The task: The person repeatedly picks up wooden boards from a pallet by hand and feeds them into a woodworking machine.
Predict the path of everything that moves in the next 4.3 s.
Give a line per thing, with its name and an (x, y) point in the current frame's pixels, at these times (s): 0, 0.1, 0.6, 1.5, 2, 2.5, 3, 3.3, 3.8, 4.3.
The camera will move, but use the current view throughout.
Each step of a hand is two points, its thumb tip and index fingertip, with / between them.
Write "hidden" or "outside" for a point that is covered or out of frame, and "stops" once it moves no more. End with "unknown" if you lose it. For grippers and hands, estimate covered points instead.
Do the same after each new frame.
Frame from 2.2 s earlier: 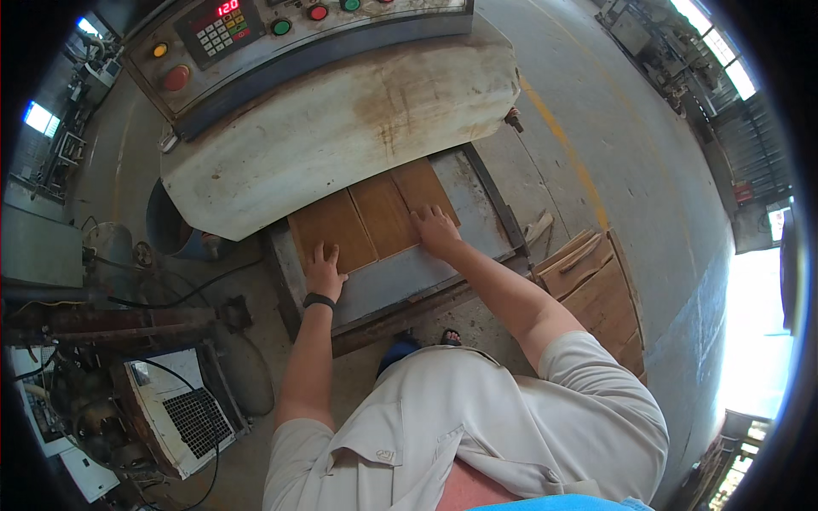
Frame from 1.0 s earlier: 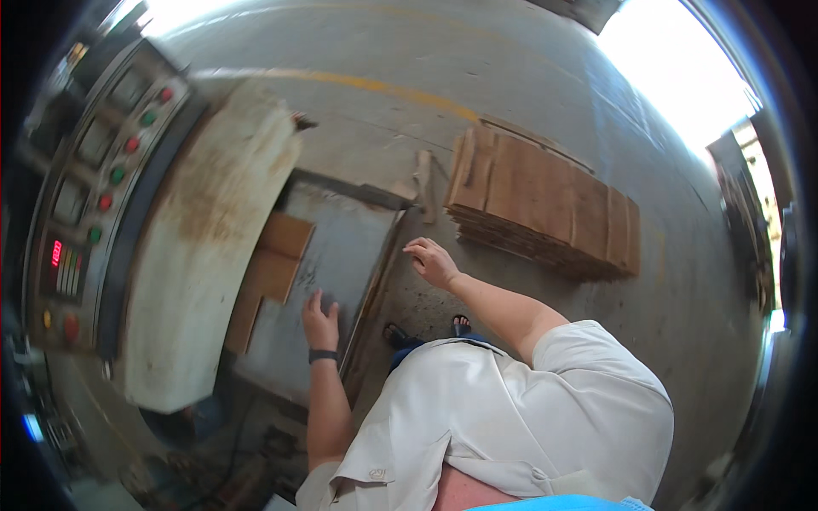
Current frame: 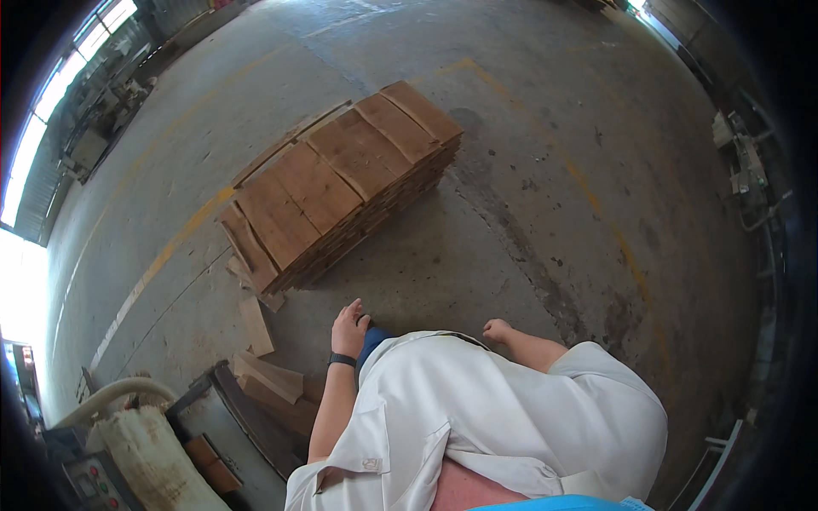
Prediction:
long wooden board: (396, 126) (396, 126) (396, 126) (396, 126) (388, 128) (379, 113) (344, 140) (324, 173) (295, 231) (277, 346)
pale-edged wooden board: (424, 111) (424, 111) (424, 111) (424, 111) (414, 109) (410, 100) (435, 119) (441, 137) (429, 150) (374, 206)
left hand: (367, 318)/(359, 302) (366, 306)/(359, 290) (360, 211)/(358, 198) (403, 170)/(388, 177) (411, 167)/(391, 176) (389, 154)/(382, 158) (325, 188)/(322, 187) (313, 216)/(305, 218) (304, 283)/(305, 293) (319, 377)/(328, 374)
right hand: (484, 337)/(484, 332) (479, 329)/(479, 323) (471, 265)/(472, 261) (464, 148)/(466, 146) (449, 140)/(459, 132) (441, 137)/(443, 137) (476, 157)/(477, 154) (474, 175)/(480, 169) (455, 164)/(455, 166) (421, 209)/(417, 208)

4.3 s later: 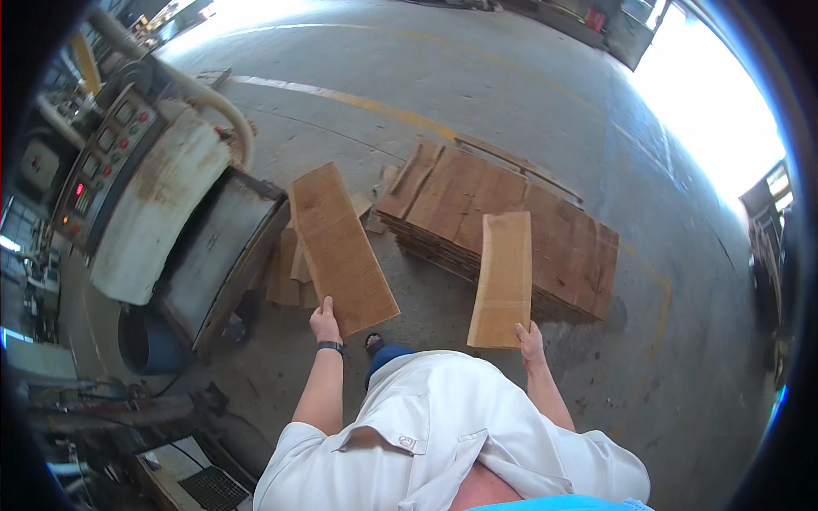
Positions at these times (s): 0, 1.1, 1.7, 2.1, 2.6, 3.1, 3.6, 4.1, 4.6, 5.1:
long wooden board: (341, 249) (197, 280) (188, 283) (181, 274) (177, 269) (176, 264) (174, 259) (170, 254) hidden hidden
pale-edged wooden board: (502, 280) (236, 248) (214, 246) (206, 236) (201, 232) (201, 228) (199, 223) (193, 217) hidden hidden
left hand: (329, 296)/(335, 302) (226, 323)/(213, 324) (239, 323)/(225, 306) (218, 302)/(206, 287) (208, 293)/(198, 278) (201, 283)/(192, 270) (196, 275)/(185, 263) (227, 266)/(224, 254) (291, 276)/(294, 262) (370, 311)/(380, 298)
right hand: (517, 323)/(517, 319) (277, 273)/(278, 250) (262, 268)/(249, 260) (241, 249)/(231, 245) (231, 242)/(222, 236) (225, 235)/(215, 228) (220, 235)/(212, 224) (252, 239)/(253, 233) (389, 363)/(397, 360) (418, 415)/(423, 414)

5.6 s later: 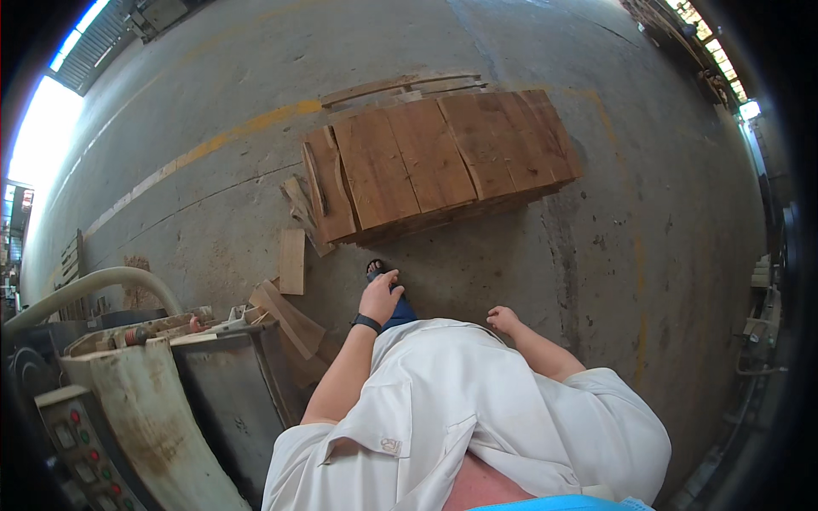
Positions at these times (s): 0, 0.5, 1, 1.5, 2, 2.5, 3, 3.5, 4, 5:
narrow wavy-edged wooden board: (330, 183) (330, 183) (330, 183) (331, 182) (325, 184) (321, 174) (311, 177) (301, 229) (263, 370) (282, 470)
thin wooden strip: (314, 179) (314, 179) (311, 177) (313, 177) (307, 191) (308, 176) (302, 181) (279, 244) (257, 402) (282, 483)
wide wooden board: (376, 167) (376, 167) (376, 167) (372, 162) (365, 163) (367, 145) (373, 152) (413, 179) (337, 233) (260, 404)
left hand: (400, 289)/(396, 273) (334, 240)/(328, 235) (329, 214)/(311, 213) (323, 219)/(313, 220) (326, 231)/(318, 234) (321, 219)/(314, 217) (312, 229)/(302, 224) (309, 282)/(298, 276) (311, 403)/(302, 399) (325, 478)/(321, 481)
right hand: (487, 321)/(488, 315) (424, 246)/(428, 243) (411, 213)/(431, 221) (402, 217)/(425, 219) (398, 221)/(417, 212) (408, 193)/(413, 188) (441, 197)/(439, 185) (462, 209)/(459, 202) (420, 234)/(407, 229) (302, 385)/(284, 367)

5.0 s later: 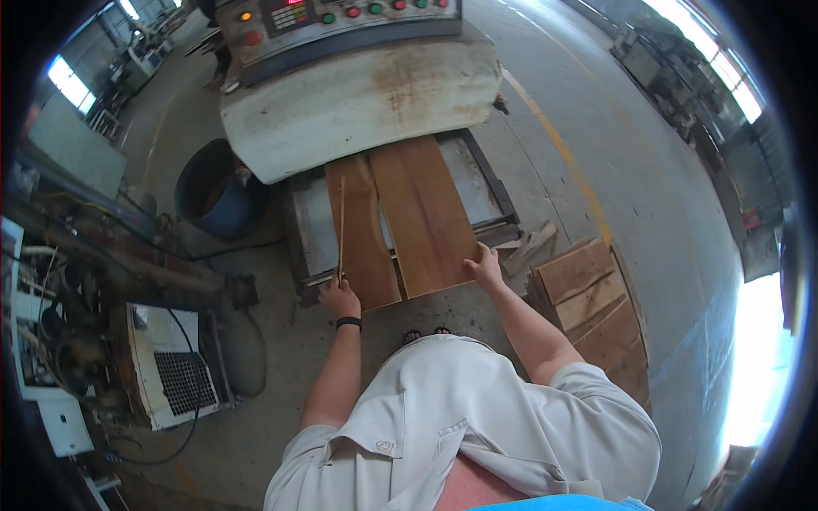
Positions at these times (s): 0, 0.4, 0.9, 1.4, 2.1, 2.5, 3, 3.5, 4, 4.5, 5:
narrow wavy-edged wooden board: (360, 233) (360, 229) (360, 229) (360, 229) (354, 221) (347, 201) (344, 189) (343, 176) (352, 168) (349, 169) hidden
thin wooden strip: (341, 230) (270, 290) (195, 203) hidden hidden hidden hidden hidden hidden hidden hidden
wide wooden board: (424, 215) (426, 212) (437, 215) (428, 216) (416, 206) (407, 188) (399, 174) (397, 162) (400, 152) (402, 150) hidden
left hand: (342, 282)/(333, 277) (312, 326)/(316, 332) (213, 226)/(208, 238) (293, 231)/(279, 215) (377, 295)/(373, 264) (364, 256)/(360, 227) (358, 236)/(355, 208) (353, 217)/(350, 191) (345, 202)/(344, 176) (416, 248)/(422, 231) (487, 356)/(498, 345)
right hand: (466, 262)/(479, 245) (473, 270)/(481, 250) (475, 276)/(486, 257) (470, 284)/(484, 257) (467, 266)/(459, 241) (449, 220)/(441, 205) (436, 198)/(428, 182) (418, 187)/(415, 168) (409, 201)/(409, 182) (483, 342)/(486, 340) (438, 462)/(440, 462)

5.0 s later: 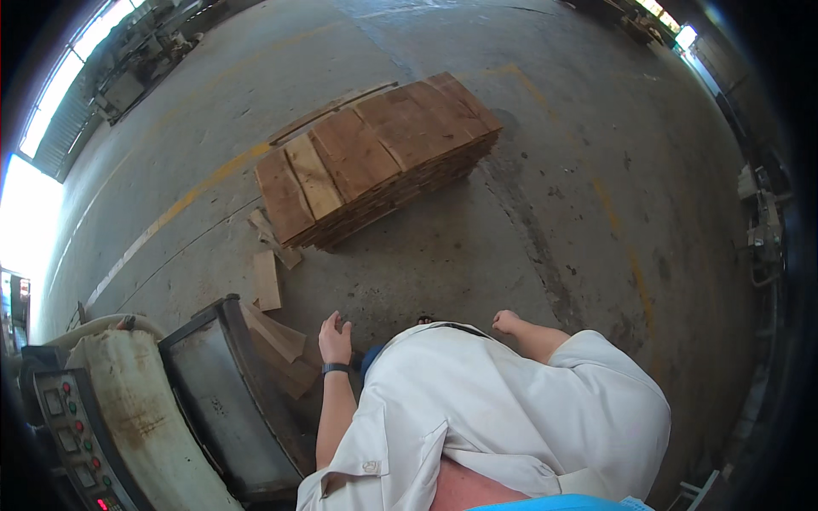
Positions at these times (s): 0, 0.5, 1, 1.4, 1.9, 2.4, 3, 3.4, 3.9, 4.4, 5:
wide reddish wooden board: (354, 152) (354, 152) (354, 152) (354, 152) (352, 150) (348, 117) (335, 99) (331, 95) (326, 104) (320, 140) (290, 217)
curved knotty wooden board: (394, 130) (394, 130) (394, 130) (394, 130) (389, 128) (382, 99) (372, 82) (369, 72) (373, 81) (387, 108) (355, 153)
left hand: (348, 325)/(337, 314) (376, 259)/(367, 247) (363, 209)/(353, 208) (368, 202)/(351, 210) (366, 203)/(357, 213) (341, 159)/(341, 161) (322, 106)/(324, 108) (316, 110)/(319, 112) (315, 119)/(317, 119) (326, 196)/(322, 195) (348, 298)/(330, 295)
right hand: (492, 330)/(493, 325) (481, 287)/(482, 282) (448, 203)/(449, 206) (426, 170)/(429, 175) (424, 166)/(426, 174) (409, 122)/(408, 126) (381, 73)/(380, 76) (384, 71)/(383, 73) (394, 88)/(394, 89) (431, 126)/(430, 125) (429, 155)/(416, 155)

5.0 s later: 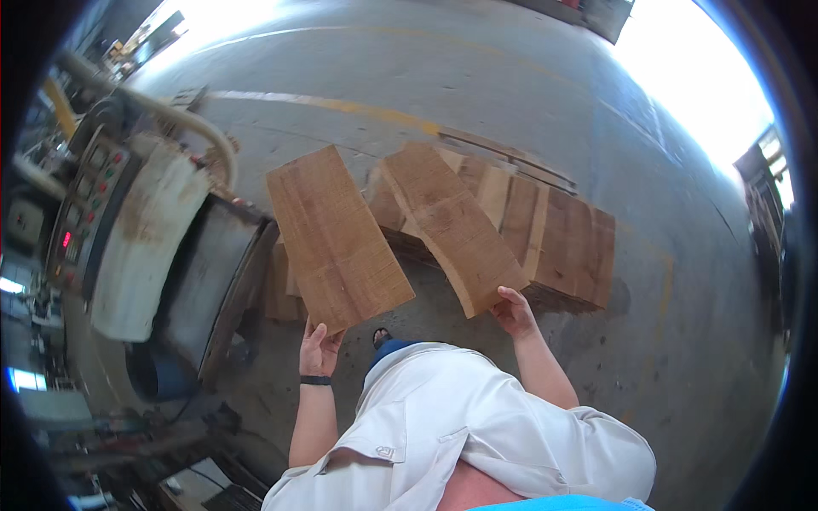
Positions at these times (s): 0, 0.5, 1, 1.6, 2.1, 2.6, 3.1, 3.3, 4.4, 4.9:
wide reddish wooden board: (337, 239) (227, 325) (192, 329) (186, 319) (180, 307) (172, 303) (172, 300) (171, 298) (162, 290) hidden
curved knotty wooden board: (454, 227) (310, 260) (228, 276) (206, 272) (200, 263) (192, 261) (194, 255) (193, 252) (179, 245) hidden
left hand: (325, 326)/(321, 308) (255, 383)/(250, 371) (225, 375)/(223, 367) (237, 358)/(220, 342) (220, 342)/(207, 329) (204, 328)/(192, 316) (199, 319)/(188, 308) (195, 315)/(185, 304) (213, 307)/(210, 295) (258, 287)/(259, 272)
right hand: (502, 289)/(497, 276) (374, 288)/(370, 278) (274, 293)/(275, 291) (260, 292)/(241, 278) (242, 277)/(228, 268) (224, 268)/(215, 260) (219, 259)/(213, 252) (216, 258)/(208, 249) (222, 236)/(223, 232) unknown

